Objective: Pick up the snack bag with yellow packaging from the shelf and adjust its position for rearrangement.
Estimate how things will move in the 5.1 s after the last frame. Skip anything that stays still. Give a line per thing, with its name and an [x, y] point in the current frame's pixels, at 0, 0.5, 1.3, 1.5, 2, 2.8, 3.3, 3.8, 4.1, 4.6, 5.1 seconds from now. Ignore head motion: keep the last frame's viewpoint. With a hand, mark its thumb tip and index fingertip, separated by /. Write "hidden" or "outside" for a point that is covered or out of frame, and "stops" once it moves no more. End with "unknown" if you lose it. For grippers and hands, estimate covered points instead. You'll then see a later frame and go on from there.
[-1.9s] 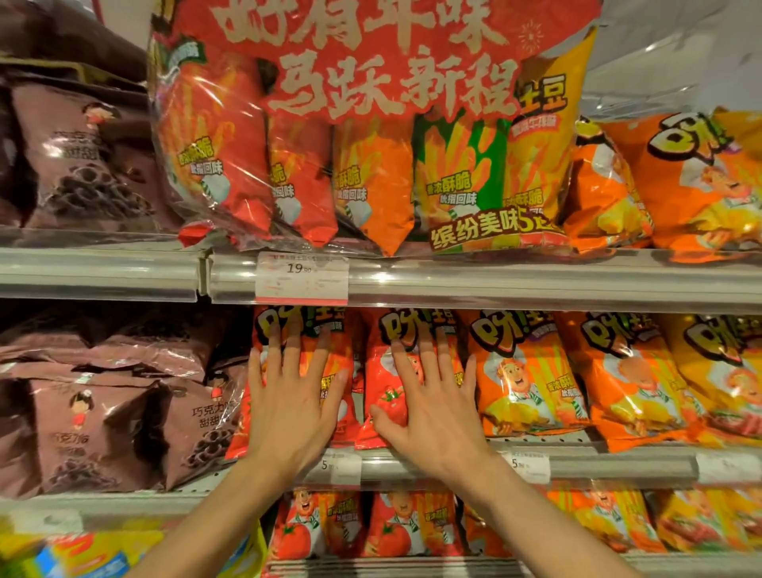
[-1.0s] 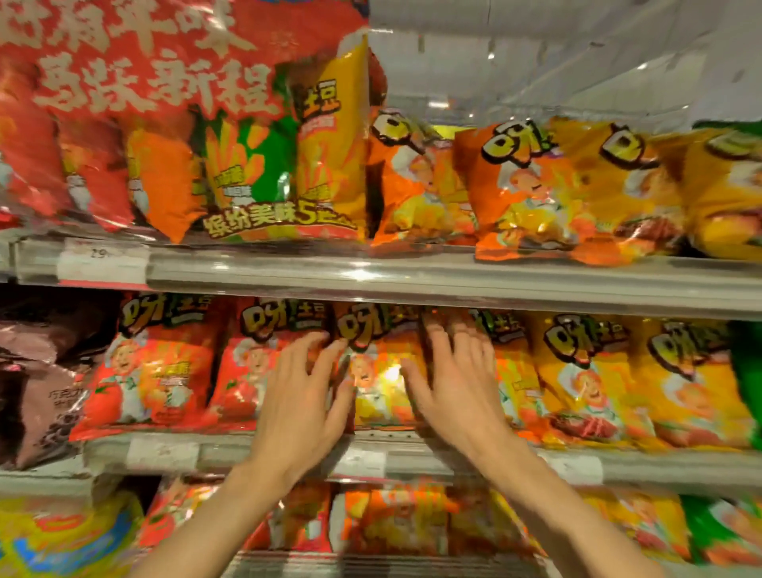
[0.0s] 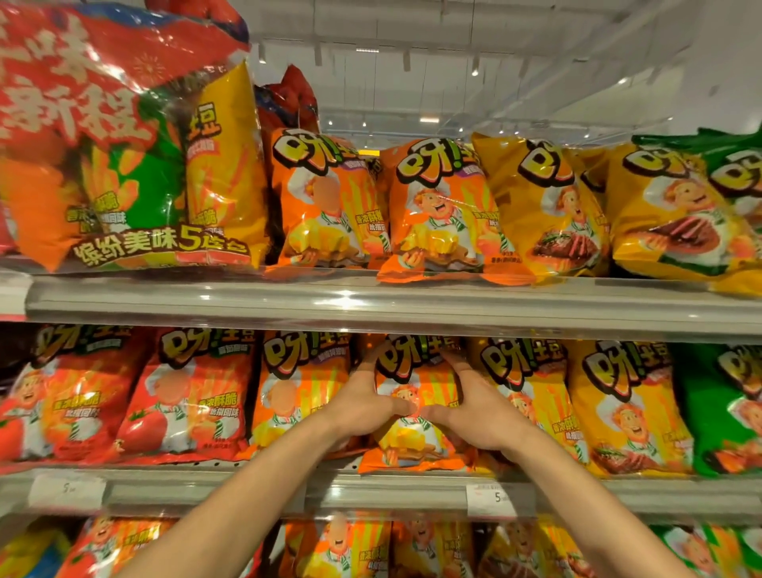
left hand: [414, 407]/[398, 354] [413, 401]/[383, 334] [339, 394]/[329, 350] [338, 394]/[329, 352] [418, 396]/[408, 360] [522, 361]/[489, 330] [515, 362]/[489, 333] [454, 388]/[429, 361] [452, 392]/[433, 355] [526, 390]/[510, 360] [620, 388]/[601, 356]
right hand: [416, 406]/[443, 346] [424, 405]/[456, 354] [363, 400]/[387, 372] [363, 397]/[386, 372] [488, 376]/[507, 353] [549, 406]/[556, 355] [553, 407]/[561, 354] [499, 400]/[504, 381] [486, 395]/[493, 364] [581, 371]/[584, 365] [661, 387]/[653, 351]

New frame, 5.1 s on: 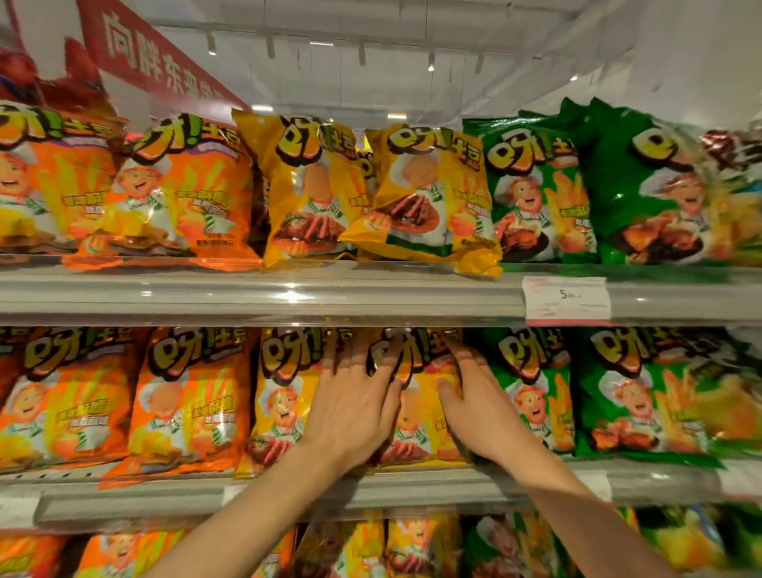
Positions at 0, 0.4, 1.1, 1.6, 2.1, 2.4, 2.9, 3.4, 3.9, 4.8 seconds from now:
left hand: [395, 378]/[391, 345] [389, 376]/[378, 342] [342, 384]/[334, 364] [458, 385]/[447, 347] [538, 366]/[502, 324] [535, 362]/[507, 320] [533, 354]/[494, 317] [487, 382]/[488, 342] [455, 381]/[437, 341] [466, 379]/[444, 347]
right hand: [439, 376]/[446, 339] [439, 375]/[442, 345] [382, 381]/[403, 382] [520, 355]/[532, 323] [557, 391]/[558, 329] [555, 393]/[559, 319] [552, 395]/[554, 332] [560, 377]/[565, 324] [491, 390]/[488, 340] [523, 374]/[538, 332]

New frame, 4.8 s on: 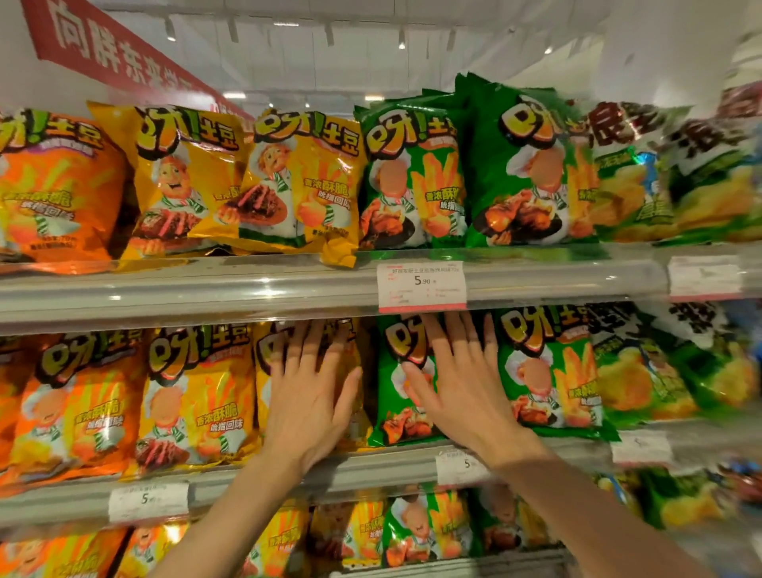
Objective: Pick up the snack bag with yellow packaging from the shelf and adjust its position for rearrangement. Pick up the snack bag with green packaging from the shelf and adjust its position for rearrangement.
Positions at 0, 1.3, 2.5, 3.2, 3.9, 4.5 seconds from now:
green potato-stick snack bag: [551, 372] [541, 365] [535, 368] stops
left hand: [353, 369]/[340, 337] [570, 383]/[531, 299] [475, 356]/[449, 314] [476, 358]/[447, 319] [674, 356]/[642, 324] [636, 325]/[591, 301]
right hand: [409, 360]/[431, 317] [586, 404]/[570, 299] [509, 358]/[522, 330] [528, 350]/[529, 306] [692, 344]/[680, 329] [652, 345]/[637, 306]

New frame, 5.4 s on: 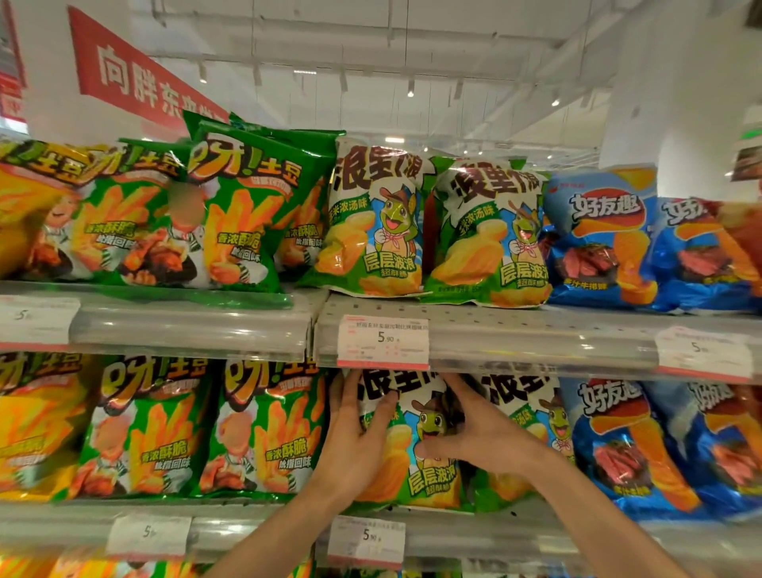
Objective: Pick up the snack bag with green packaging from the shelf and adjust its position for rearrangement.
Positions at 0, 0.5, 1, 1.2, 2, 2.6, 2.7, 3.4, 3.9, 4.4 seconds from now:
green and white corn chip bag: [407, 439] [403, 440] [393, 433] stops
green and white corn chip bag: [526, 431] [526, 431] [526, 431] [526, 431] [526, 431] [508, 428] [508, 427] [516, 434] [510, 437] [517, 438]
left hand: [391, 393]/[362, 352] [384, 416]/[381, 364] [309, 420]/[302, 367] [310, 420]/[302, 365] [314, 422]/[311, 372] [512, 424]/[481, 369] [514, 418]/[483, 361] [506, 421]/[490, 361] [456, 412]/[443, 366] [425, 429]/[405, 384]
right hand: [412, 452]/[429, 361] [411, 454]/[429, 364] [350, 413]/[376, 373] [345, 427]/[369, 384] [374, 404]/[392, 368] [532, 418]/[534, 379] [526, 416]/[530, 375] [532, 412]/[544, 367] [519, 418]/[529, 367] [463, 429]/[477, 388]

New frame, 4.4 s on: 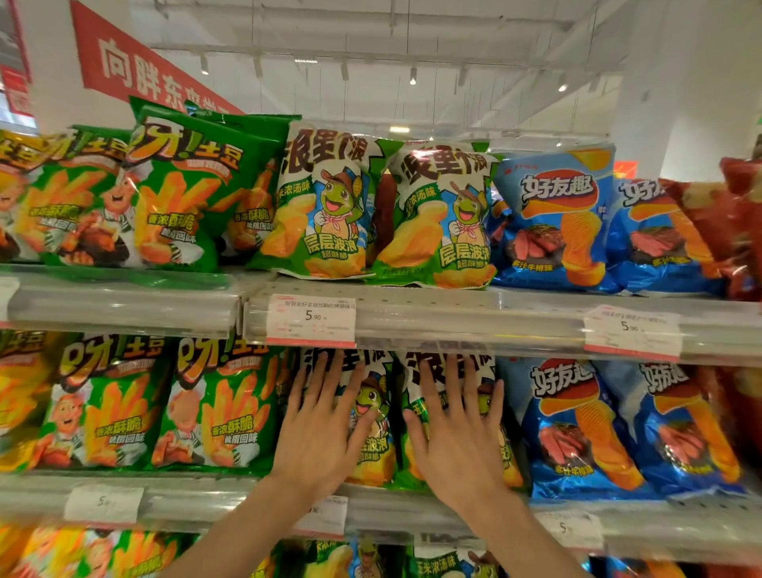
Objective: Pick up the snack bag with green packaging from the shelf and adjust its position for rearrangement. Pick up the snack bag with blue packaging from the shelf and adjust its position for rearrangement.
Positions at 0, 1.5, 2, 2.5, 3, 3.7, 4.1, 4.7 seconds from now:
blue potato chip bag: [577, 429] [568, 431] [572, 432] [575, 433] [565, 432] [558, 428] stops
left hand: [371, 409]/[358, 366] [560, 422]/[545, 370] [576, 431]/[549, 364] [578, 423]/[558, 351] [488, 410]/[466, 369] [514, 421]/[496, 378] [655, 423]/[648, 377] [672, 409]/[660, 370]
right hand: [409, 409]/[430, 370] [587, 421]/[592, 382] [594, 417]/[597, 359] [597, 425]/[593, 357] [527, 416]/[536, 378] [581, 407]/[592, 365] [689, 418]/[704, 376] [722, 419]/[715, 363]

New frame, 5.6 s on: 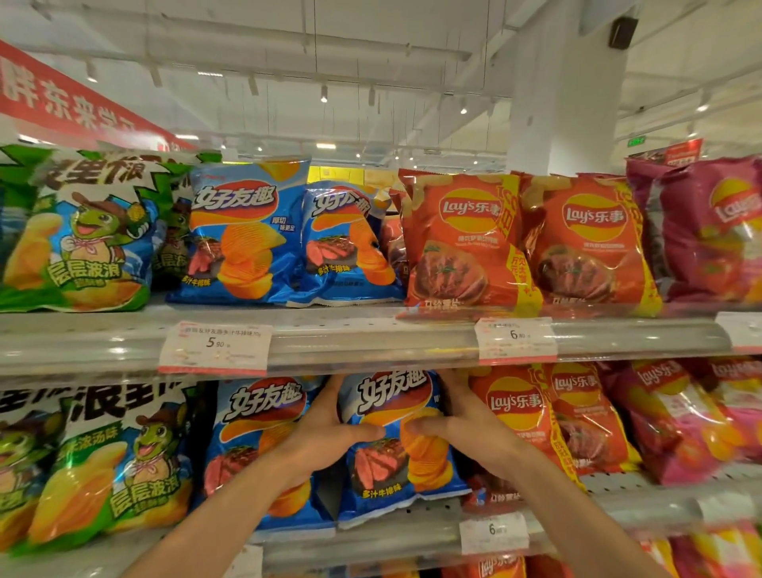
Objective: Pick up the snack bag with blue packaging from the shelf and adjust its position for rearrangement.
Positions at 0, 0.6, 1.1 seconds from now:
left hand: [383, 435]/[365, 373] [329, 428]/[320, 378] [312, 441]/[297, 403]
right hand: [409, 430]/[412, 364] [390, 419]/[401, 364] [343, 440]/[366, 400]

